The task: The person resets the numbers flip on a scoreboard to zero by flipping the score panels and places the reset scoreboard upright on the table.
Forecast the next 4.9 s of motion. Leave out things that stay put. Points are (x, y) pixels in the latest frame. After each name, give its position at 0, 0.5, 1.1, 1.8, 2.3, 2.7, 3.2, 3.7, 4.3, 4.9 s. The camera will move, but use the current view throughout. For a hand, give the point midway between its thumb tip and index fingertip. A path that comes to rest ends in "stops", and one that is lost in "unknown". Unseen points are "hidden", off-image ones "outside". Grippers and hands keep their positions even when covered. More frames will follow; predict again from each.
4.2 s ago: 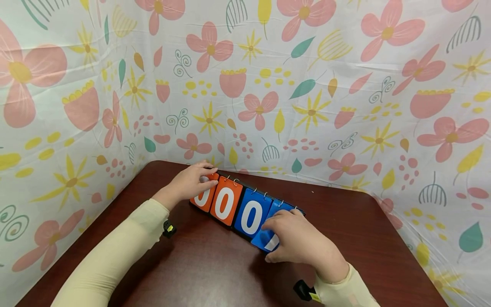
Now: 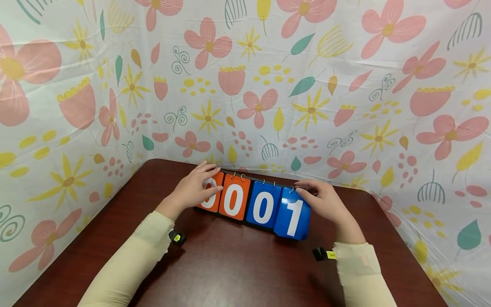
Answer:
right hand: (304, 187) (309, 190) (314, 191) (311, 204) unknown

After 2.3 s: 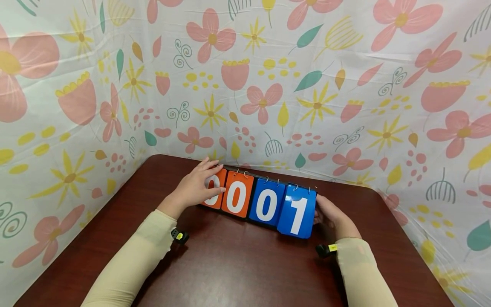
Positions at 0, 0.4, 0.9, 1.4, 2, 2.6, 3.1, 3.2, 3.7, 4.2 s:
left hand: (232, 177) (232, 177) (232, 177) (232, 177) (232, 177) (230, 175) (219, 162) (213, 161) (214, 165) (214, 173)

